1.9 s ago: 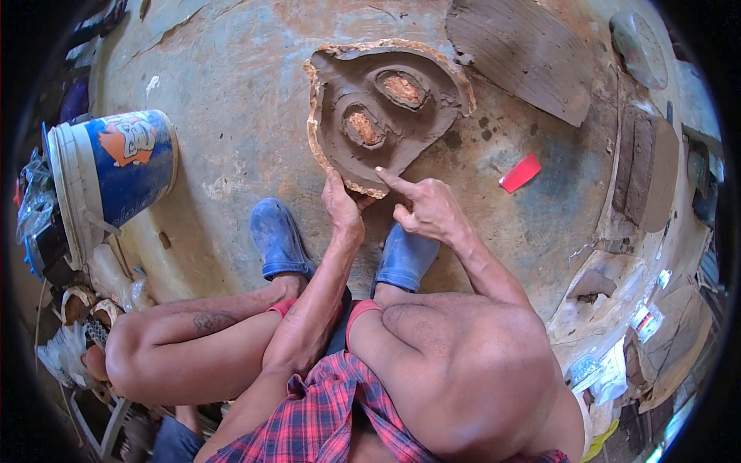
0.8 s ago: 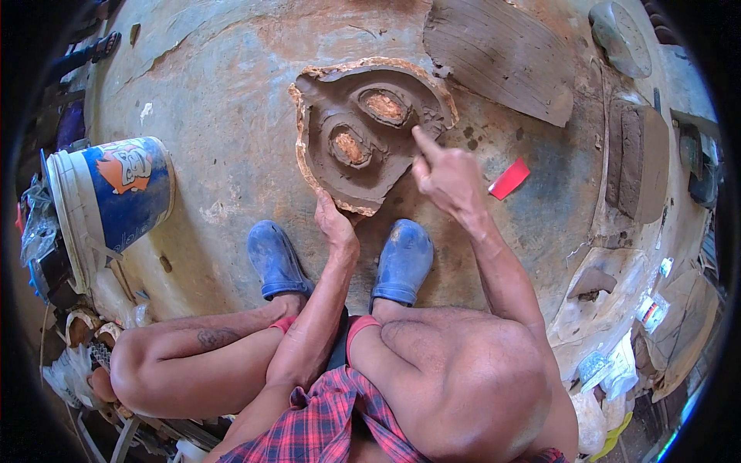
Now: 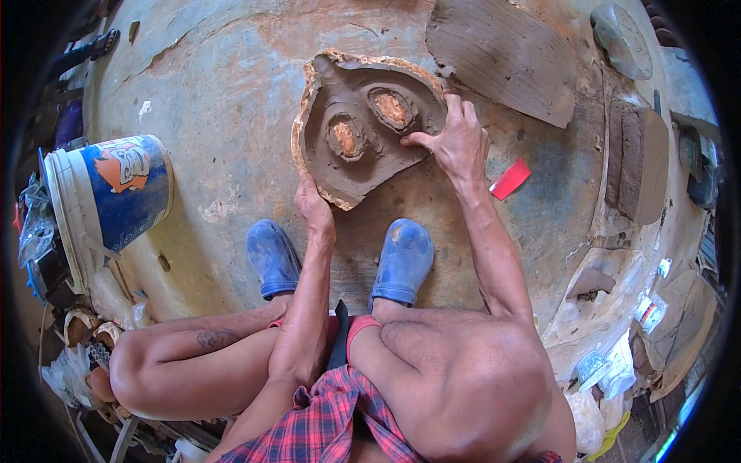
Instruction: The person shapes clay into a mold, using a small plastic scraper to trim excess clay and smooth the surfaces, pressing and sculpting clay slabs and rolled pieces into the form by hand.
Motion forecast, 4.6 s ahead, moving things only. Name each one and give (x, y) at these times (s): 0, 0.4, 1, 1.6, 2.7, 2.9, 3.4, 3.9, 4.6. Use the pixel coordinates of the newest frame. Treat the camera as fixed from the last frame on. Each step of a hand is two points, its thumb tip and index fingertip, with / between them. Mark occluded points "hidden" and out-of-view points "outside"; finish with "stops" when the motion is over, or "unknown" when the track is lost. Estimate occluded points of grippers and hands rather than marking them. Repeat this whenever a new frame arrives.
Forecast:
clay-lined plaster mold with two oval holes: (368, 127) (364, 126) (364, 125) (365, 119) (365, 114) (364, 118) (363, 116) (358, 113) (379, 108)
red plastic scraper: (509, 179) (509, 179) (509, 179) (503, 177) (279, 112) (290, 118) (276, 122) (266, 129) (342, 191)
left hand: (299, 172)/(321, 166) (300, 174)/(318, 168) (299, 175)/(321, 170) (280, 134)/(296, 140) (327, 121)/(312, 131) (326, 118)/(316, 130) (315, 109)/(310, 126) (321, 162)/(339, 173) (363, 178)/(371, 185)
right hand: (402, 143)/(447, 94) (413, 142)/(459, 101) (394, 158)/(425, 111) (496, 164)/(521, 150) (335, 100)/(333, 88) (345, 107)/(344, 97) (324, 115)/(323, 103) (297, 116)/(306, 110) (360, 179)/(363, 171)

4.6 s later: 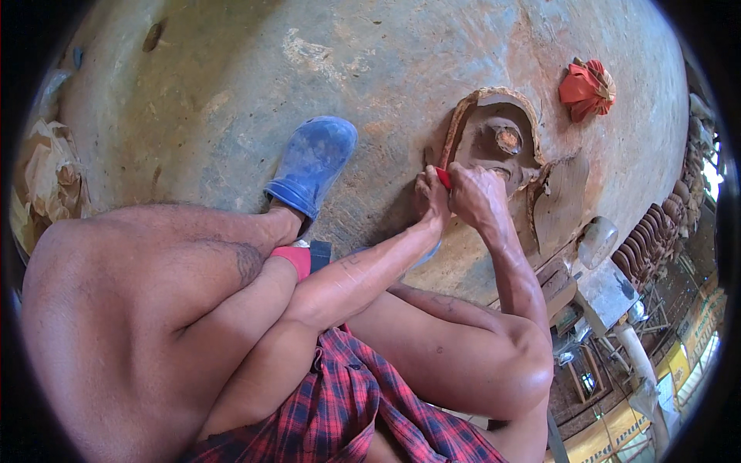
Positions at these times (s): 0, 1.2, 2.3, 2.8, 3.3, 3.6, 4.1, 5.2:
clay-lined plaster mold with two oval holes: (492, 150) (480, 144) (480, 144) (482, 146) (511, 67) (522, 56) stops
red plastic scraper: (443, 178) (476, 254) (476, 254) (476, 254) (476, 254) (476, 254) (474, 248) (491, 287)
wide clay slab covering a plaster mold: (559, 203) (559, 203) (559, 203) (559, 203) (559, 203) (559, 203) (559, 203) (512, 228)
left hand: (429, 167)/(422, 173) (404, 136)/(404, 128) (504, 73)/(509, 55) (487, 63)/(462, 58) outside/(447, 13) outside (537, 130)/(551, 117) (511, 160)/(506, 150)
right hand: (456, 182)/(461, 180) (474, 257)/(482, 259) (484, 326)/(489, 335) (473, 205)/(466, 195) (530, 121)/(530, 117) (510, 171)/(516, 168) (460, 252)/(477, 245) (513, 274)/(505, 257)

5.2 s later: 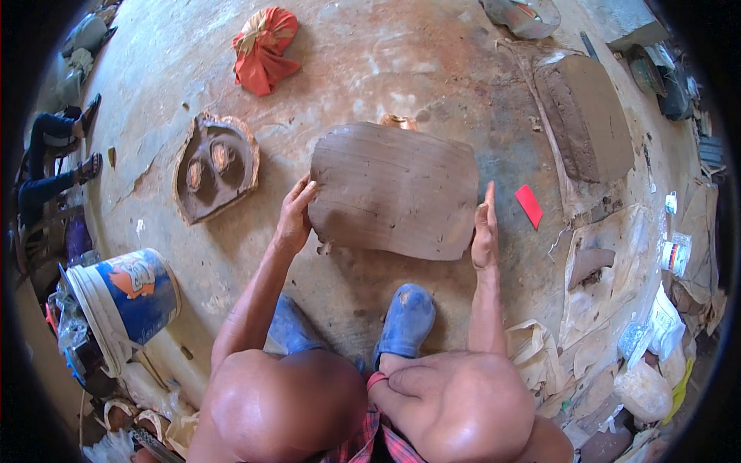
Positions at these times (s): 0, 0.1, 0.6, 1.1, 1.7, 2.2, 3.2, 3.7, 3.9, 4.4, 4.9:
wide clay slab covering a plaster mold: (394, 191) (387, 204) (390, 206) (396, 209) (401, 203) (391, 205) (379, 207) (397, 206) (396, 203) (386, 206) (394, 209)
left hand: (311, 179)/(319, 168) (306, 187)/(312, 173) (340, 176)/(340, 164) (353, 187)/(345, 157) (350, 189)/(347, 157) (354, 194)/(350, 157) (308, 188)/(322, 168) (304, 211)/(323, 194) (303, 212)/(320, 194) (312, 211)/(314, 192) (310, 208)/(313, 187)
right hand: (480, 195)/(481, 179) (475, 198)/(474, 182) (458, 188)/(473, 172) (450, 180)/(465, 158) (369, 188)/(396, 125) (374, 204)/(400, 139) (324, 203)/(339, 163) (289, 197)/(330, 136) (296, 171)/(353, 118) (324, 144)/(354, 88) (352, 204)/(363, 144)

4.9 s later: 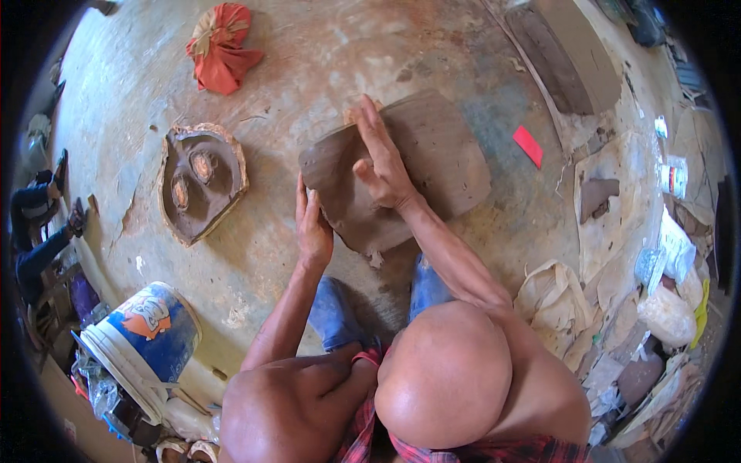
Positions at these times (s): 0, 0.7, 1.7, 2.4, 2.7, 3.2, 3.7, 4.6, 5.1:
wide clay slab covering a plaster mold: (395, 172) (390, 169) (387, 159) (379, 159) (389, 161) (398, 166) stops
left hand: (304, 193)/(301, 170) (300, 198)/(309, 175) (297, 158)/(299, 129) (292, 169)/(297, 142) (295, 167)/(296, 140) (322, 182)/(298, 158) (322, 173)/(299, 153) (308, 177)/(306, 156) (370, 218)/(338, 194)
right hand: (351, 177)/(347, 110) (399, 191)/(425, 129) (461, 82)/(414, 72) (416, 87)/(392, 110) (470, 124)/(428, 103) (420, 157)/(431, 119) (400, 156)/(415, 122) (350, 183)/(337, 160) (451, 188)/(512, 160)

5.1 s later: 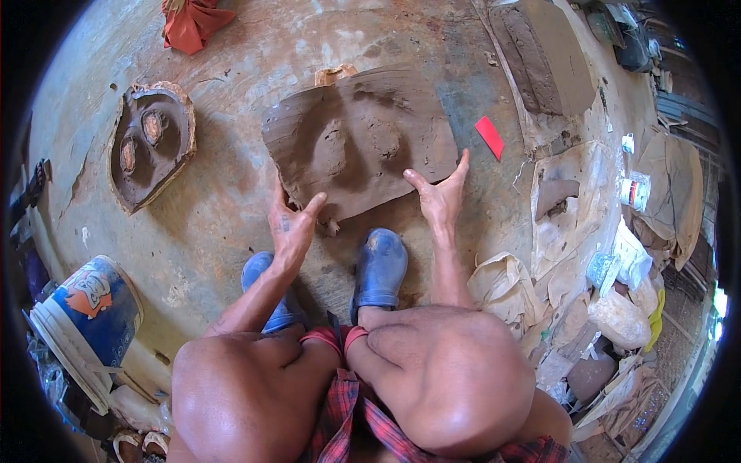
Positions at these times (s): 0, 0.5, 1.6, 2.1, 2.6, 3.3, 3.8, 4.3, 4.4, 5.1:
left hand: (320, 194)/(290, 168) (321, 197)/(304, 179) (320, 193)/(304, 177) (319, 193)/(304, 174) (315, 188)/(298, 164) (308, 171)/(290, 148) (305, 170)/(288, 149) (305, 168)/(286, 143) (305, 164)/(287, 137) (304, 136)/(281, 122)
right hand: (406, 172)/(471, 151) (407, 161)/(461, 147) (404, 128)/(449, 116) (398, 117)/(443, 105) (389, 113)/(438, 96) (373, 98)/(425, 63) (353, 94)/(387, 67) (349, 74)/(367, 75) (355, 71)/(375, 75) (404, 96)/(426, 112)

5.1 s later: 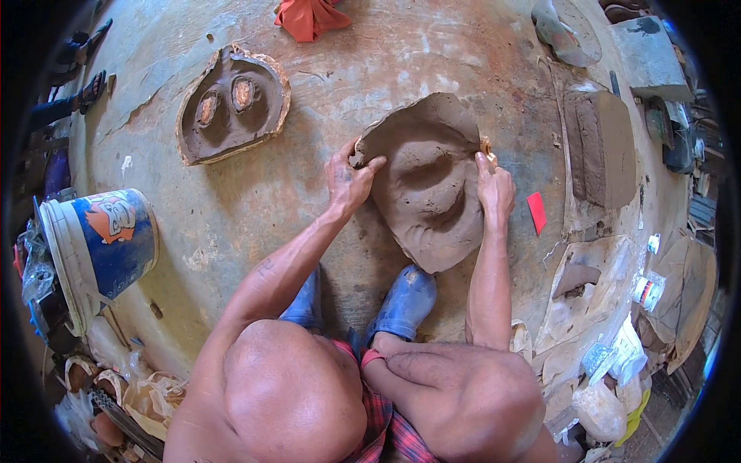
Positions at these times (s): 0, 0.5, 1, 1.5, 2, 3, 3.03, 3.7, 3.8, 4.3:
left hand: (384, 160)/(366, 140) (382, 146)/(361, 121) (387, 145)/(365, 132) (399, 140)/(370, 128) (407, 136)/(379, 126) (420, 135)/(382, 121) (420, 134)/(382, 120) (410, 133)/(388, 117) (403, 133)/(388, 117) (394, 131)/(395, 108)
right hand: (479, 154)/(491, 174) (477, 153)/(488, 171) (475, 153)/(485, 172) (475, 154)/(484, 172) (467, 149)/(497, 146) (437, 141)/(472, 136) (436, 140)/(471, 136) (423, 132)/(469, 112) (420, 134)/(467, 109) (408, 126)/(452, 79)

